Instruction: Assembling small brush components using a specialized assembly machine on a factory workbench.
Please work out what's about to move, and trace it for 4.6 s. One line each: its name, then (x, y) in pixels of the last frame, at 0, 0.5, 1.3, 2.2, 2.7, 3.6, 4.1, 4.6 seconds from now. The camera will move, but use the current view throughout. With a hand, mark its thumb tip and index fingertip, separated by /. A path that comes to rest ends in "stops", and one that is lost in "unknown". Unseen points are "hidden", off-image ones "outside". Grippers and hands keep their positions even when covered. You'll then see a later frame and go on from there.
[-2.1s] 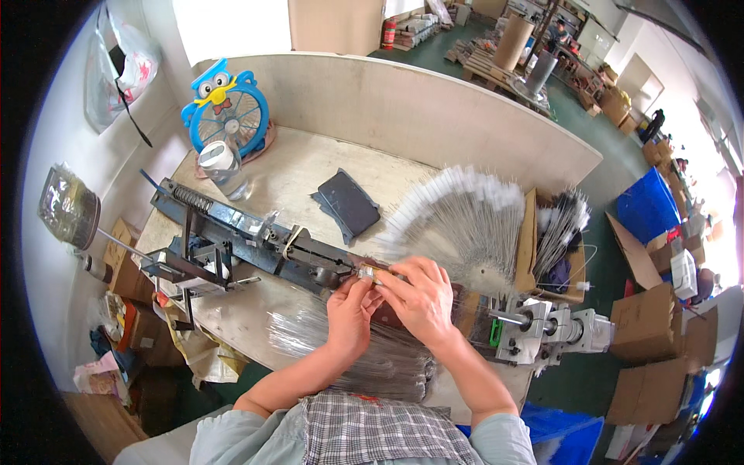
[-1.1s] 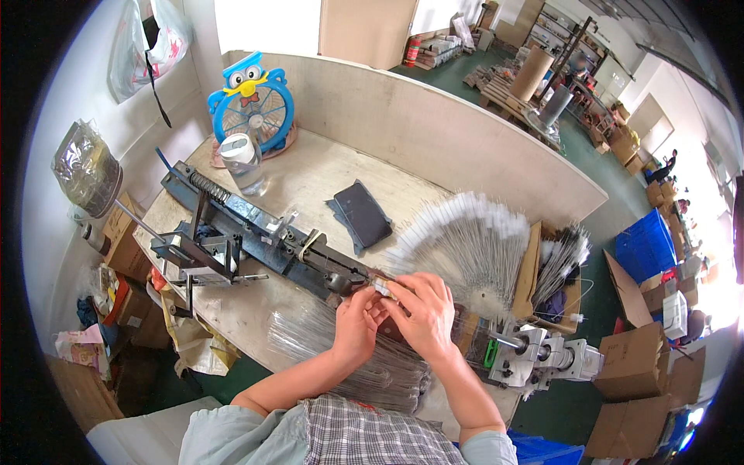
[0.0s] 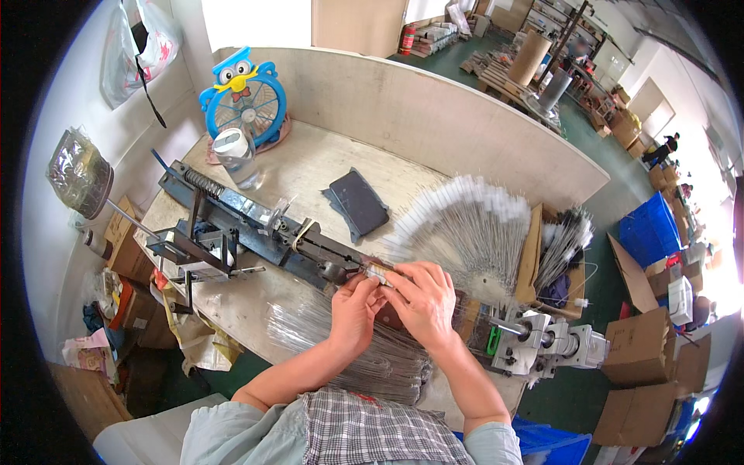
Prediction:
white-wrapped clamp lever: hidden hidden (349, 305) (357, 309) (301, 282) (301, 274) (306, 278) (358, 304)
small yellow brass tool: (380, 269) (378, 273) (372, 285) stops
wire brush with white bristles: (378, 274) (378, 279) (428, 296) (428, 296) (428, 296) hidden hidden hidden
left hand: (373, 279)/(374, 278) (353, 274)/(370, 276) (193, 291)/(205, 291) (366, 308)/(364, 300) (294, 281)/(331, 306) (437, 301)/(444, 288) (296, 264)/(323, 281) (359, 296)/(360, 297)
right hand: (390, 291)/(393, 275) (402, 299)/(406, 289) (422, 353)/(424, 348) (447, 359)/(442, 351) (520, 345)/(516, 336) (448, 305)/(449, 298) (363, 274)/(369, 274) (392, 286)/(392, 279)

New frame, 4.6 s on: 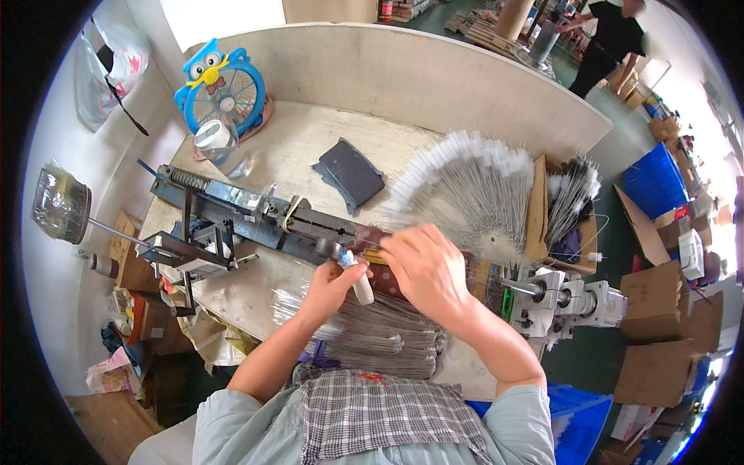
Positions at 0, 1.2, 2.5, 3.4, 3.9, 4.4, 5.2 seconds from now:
small yellow brass tool: (374, 256) (396, 280) (385, 238) (378, 250) (388, 237) (377, 239) (378, 235)
wire brush with white bristles: hidden (416, 256) (376, 244) (370, 244) (365, 241) (376, 247) (368, 245)
left hand: (361, 269)/(363, 271) (257, 272)/(263, 274) (370, 249)/(379, 256) (340, 244)/(364, 245) (368, 250)/(377, 245) (371, 250)/(372, 245) (363, 250)/(368, 246)
right hand: (392, 256)/(391, 247) (409, 284)/(405, 269) (391, 244)/(392, 236) (365, 256)/(375, 230) (390, 260)/(384, 241) (389, 260)/(389, 236) (387, 260)/(382, 241)

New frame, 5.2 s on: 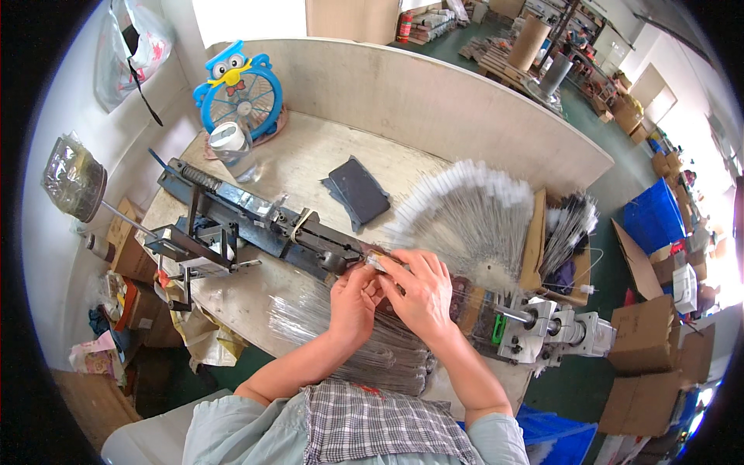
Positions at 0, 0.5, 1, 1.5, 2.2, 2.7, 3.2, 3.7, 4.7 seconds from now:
white-wrapped clamp lever: (357, 295) (357, 295) (357, 295) (357, 295) (357, 295) (357, 295) (357, 295) (317, 275) (305, 268)
small yellow brass tool: (381, 255) (381, 255) (381, 256) (385, 255) (384, 276) stops
wire brush with white bristles: (375, 263) (377, 264) (380, 265) (385, 264) (443, 285) (443, 285) (443, 285) (443, 285) hidden
wire brush with white bristles: hidden hidden hidden hidden hidden hidden hidden (395, 342) (395, 283)
black metal dispenser handle: (184, 298) (184, 298) (184, 298) (184, 298) (184, 298) (166, 278) (186, 298) stops
left hand: (366, 267)/(372, 263) (367, 267)/(375, 263) (371, 267)/(373, 263) (378, 268)/(378, 262) (347, 279)/(366, 277) (156, 281)/(167, 281) (292, 292)/(304, 285) (312, 259)/(340, 283) (413, 308)/(423, 296)
right hand: (388, 279)/(386, 261) (388, 275)/(390, 260) (390, 280)/(391, 261) (395, 280)/(403, 258) (423, 303)/(423, 291) (427, 345)/(431, 345) (435, 345)/(436, 339) (459, 347)/(454, 334) (467, 304)/(466, 301)

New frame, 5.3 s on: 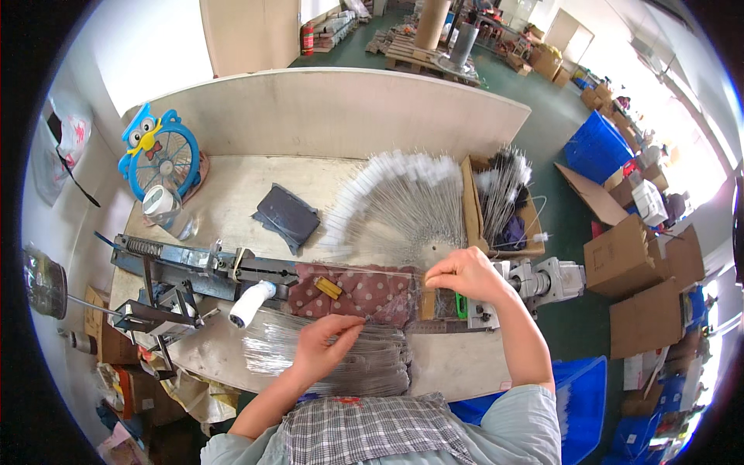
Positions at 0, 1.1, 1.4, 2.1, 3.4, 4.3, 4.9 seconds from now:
white-wrapped clamp lever: (252, 303) (312, 310) (312, 312) (305, 313) stops
small yellow brass tool: (328, 287) (327, 287) (327, 287) (334, 303) (375, 298) (333, 282) (321, 277)
wire brush with white bristles: (366, 271) hidden hidden (358, 280) (358, 280) (318, 277) (314, 278)
left hand: (357, 331)/(358, 323) (322, 306)/(304, 320) (316, 299)/(321, 299) (205, 323)/(215, 325) (349, 287)/(358, 287) (298, 282)/(322, 280) (315, 285)/(317, 283)
right hand: (431, 282)/(430, 277) (315, 278)/(318, 275) (349, 295)/(343, 289) (337, 308)/(337, 298) (387, 295)/(386, 284) (325, 285)/(326, 266) (337, 290)/(330, 276)

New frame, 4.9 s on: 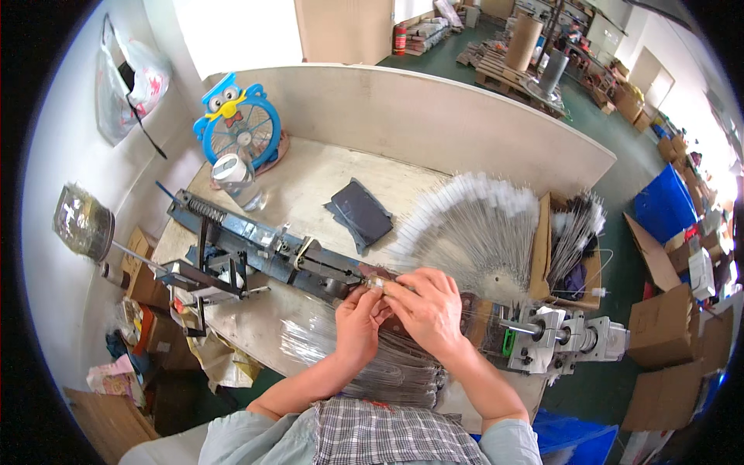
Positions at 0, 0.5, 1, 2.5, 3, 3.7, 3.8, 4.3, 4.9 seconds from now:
white-wrapped clamp lever: (359, 315) (359, 315) (359, 315) (359, 315) (359, 315) (359, 315) (359, 315) (359, 315) (305, 296)
wire brush with white bristles: (374, 282) (379, 287) (377, 288) (379, 286) (434, 305) stops
black metal dispenser handle: (200, 325) (200, 325) (200, 325) (200, 325) (200, 325) (180, 307) (182, 307) (198, 324) (198, 324)
left hand: (373, 289)/(375, 287) (374, 289)/(380, 287) (378, 291)/(381, 288) (354, 281)/(379, 281) (345, 285)/(379, 282) (171, 307)/(181, 311) (176, 309)/(187, 311) (302, 312)/(310, 310) (292, 286)/(326, 309)
right hand: (394, 300)/(391, 285) (394, 300)/(393, 282) (397, 300)/(395, 284) (401, 300)/(405, 284) (417, 310)/(417, 300) (436, 358)/(441, 355) (442, 355)/(445, 355) (460, 352)/(454, 346) (465, 360)/(463, 352)

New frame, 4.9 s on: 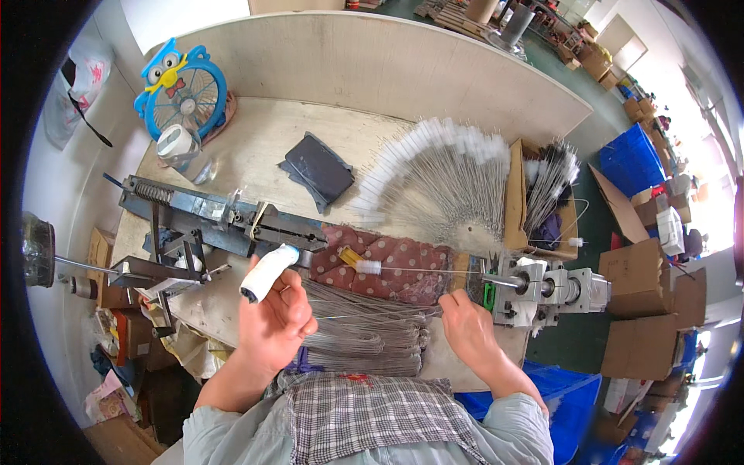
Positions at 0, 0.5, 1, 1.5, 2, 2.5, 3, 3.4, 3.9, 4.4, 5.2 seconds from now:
white-wrapped clamp lever: (270, 272) (270, 271) (270, 271) (270, 271) (337, 281) (322, 272) (324, 279) (324, 279) (324, 279) (324, 279) hidden
small yellow brass tool: (350, 257) (350, 257) (350, 257) (349, 256) (349, 256) (348, 255) (355, 279) (371, 285) (401, 253) (405, 277) (364, 242)
wire brush with white bristles: (416, 271) (416, 271) (393, 209) hidden hidden hidden hidden hidden hidden hidden hidden
wire brush with white bristles: hidden (515, 226) (410, 251) (427, 263) (433, 262) (398, 255) (398, 255) (398, 255) (398, 255) (398, 255) (351, 242)
left hand: (254, 262)/(295, 283) (419, 320)/(422, 317) (445, 252)/(456, 229) (299, 281)/(307, 283) (341, 278)/(324, 286) (336, 279)/(329, 273) (208, 275)/(219, 278) (214, 277)/(220, 278) (303, 282)/(309, 281) (374, 257)/(380, 258) (333, 247)/(357, 248)
right hand: (447, 319)/(444, 310) (561, 280)/(558, 272) (463, 269)/(463, 268) (335, 247)/(341, 242) (345, 246)/(349, 244) (355, 261)/(354, 246) (362, 282)/(361, 271) (385, 288)/(380, 277) (413, 258)/(413, 247) (419, 276)/(418, 263) (361, 251)/(366, 238)

